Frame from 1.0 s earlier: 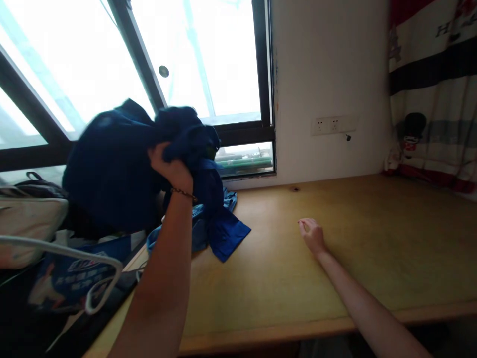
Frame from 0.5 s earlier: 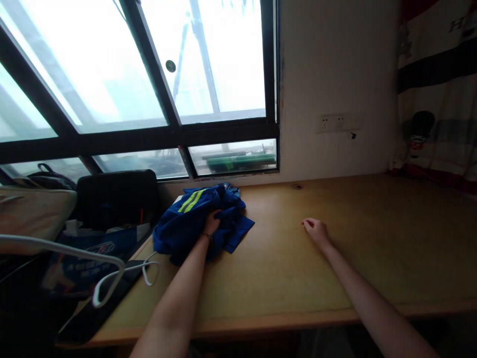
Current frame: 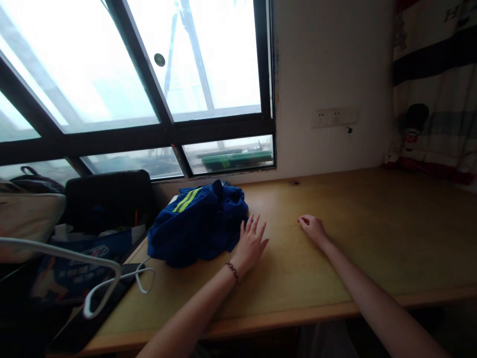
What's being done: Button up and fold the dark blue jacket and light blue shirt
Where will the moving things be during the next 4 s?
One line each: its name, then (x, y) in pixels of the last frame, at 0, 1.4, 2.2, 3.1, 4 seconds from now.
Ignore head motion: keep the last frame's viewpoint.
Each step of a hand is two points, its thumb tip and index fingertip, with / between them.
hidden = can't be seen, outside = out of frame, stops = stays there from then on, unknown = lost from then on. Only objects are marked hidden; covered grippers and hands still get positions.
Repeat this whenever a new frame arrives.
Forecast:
left hand: (266, 237)/(267, 223) (269, 235)/(263, 244) stops
right hand: (301, 219)/(298, 222) (299, 218)/(307, 228) stops

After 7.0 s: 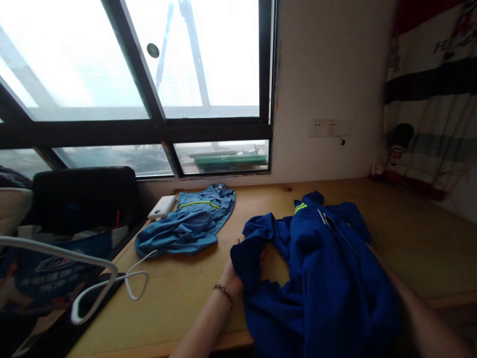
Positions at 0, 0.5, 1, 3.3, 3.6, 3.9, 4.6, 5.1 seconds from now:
dark blue jacket with reflective stripes: (320, 271) (326, 268) (302, 258) (291, 266) (292, 265) (293, 267) (292, 264) (288, 265)
left hand: (243, 241)/(255, 242) (220, 191)/(220, 185) (219, 216)/(206, 209) (267, 259)/(263, 238) (267, 259)/(263, 238) (278, 223)/(278, 219) (276, 223)/(278, 220) (272, 225)/(274, 222)

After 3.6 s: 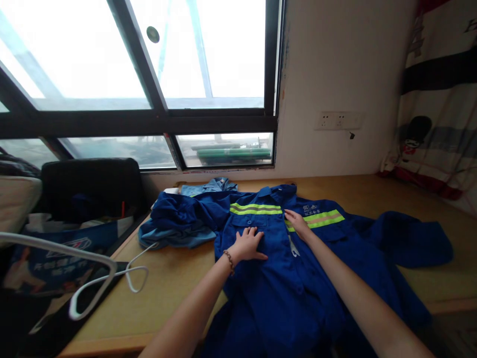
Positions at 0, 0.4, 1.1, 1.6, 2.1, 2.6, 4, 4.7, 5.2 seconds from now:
left hand: (268, 255)/(264, 233) (280, 219)/(281, 214) (278, 219)/(280, 215) (274, 221)/(276, 218) (276, 216)/(277, 217) (282, 215)/(280, 216) (275, 218)/(272, 217) (281, 221)/(277, 215) (276, 210)/(272, 201)
right hand: (285, 215)/(283, 212) (288, 220)/(283, 218) (287, 212)/(289, 211) (280, 219)/(279, 218) (282, 216)/(281, 215) (284, 215)/(281, 213) (279, 221)/(279, 216) (281, 219)/(284, 220) (282, 229)/(281, 228)

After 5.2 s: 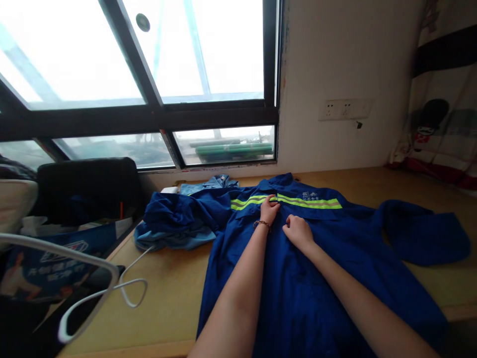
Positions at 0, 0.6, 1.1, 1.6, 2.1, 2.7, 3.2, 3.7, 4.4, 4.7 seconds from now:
left hand: (280, 205)/(276, 196) (281, 204)/(278, 196) (281, 204)/(278, 196) (290, 223)/(287, 209) (282, 234)/(287, 231) (284, 227)/(281, 230) (288, 237)/(283, 235) (285, 229)/(281, 229) (285, 233)/(279, 226) (282, 228)/(279, 221)
right hand: (288, 226)/(287, 224) (289, 227)/(286, 218) (289, 233)/(289, 232) (297, 220)/(295, 223) (290, 227)/(286, 228) (288, 232)/(283, 230) (288, 230)/(284, 231) (287, 232)/(287, 233) (284, 227)/(289, 235) (285, 225)/(287, 227)

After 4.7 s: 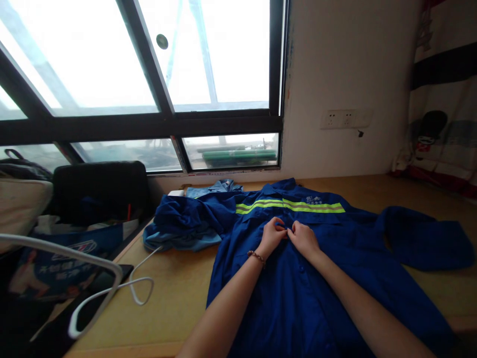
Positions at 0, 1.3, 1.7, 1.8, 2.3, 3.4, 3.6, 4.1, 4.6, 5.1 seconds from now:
dark blue jacket with reflective stripes: (304, 263) (302, 255) (300, 251) (300, 252) (300, 254) (300, 257) (300, 257) stops
left hand: (286, 232)/(284, 225) (284, 225)/(285, 212) (293, 243)/(295, 235) (294, 247)/(295, 246) (291, 260)/(295, 258) (290, 247)/(283, 244) (287, 246)/(283, 243) (286, 242)/(281, 244) (282, 246)/(278, 243) (280, 246)/(276, 240)
right hand: (289, 229)/(292, 231) (290, 244)/(286, 245) unknown

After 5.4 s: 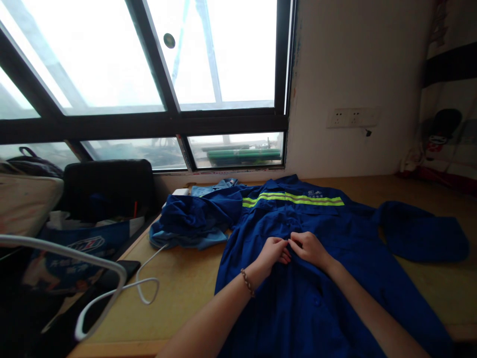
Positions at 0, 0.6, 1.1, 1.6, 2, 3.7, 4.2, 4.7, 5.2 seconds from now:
dark blue jacket with reflective stripes: (307, 263) (307, 261) (307, 261) (307, 261) (306, 262) (311, 252) stops
left hand: (287, 243)/(289, 249) (291, 242)/(290, 248) (297, 247)/(291, 250) (290, 245)/(289, 247) (290, 247)/(288, 247) (312, 285)/(321, 285) (307, 264)/(308, 261) (308, 255)/(303, 257) (305, 251)/(299, 247)
right hand: (290, 241)/(297, 249) (291, 238)/(299, 244) (292, 240)/(301, 245) (293, 265)/(297, 260) (303, 297)/(303, 302) unknown

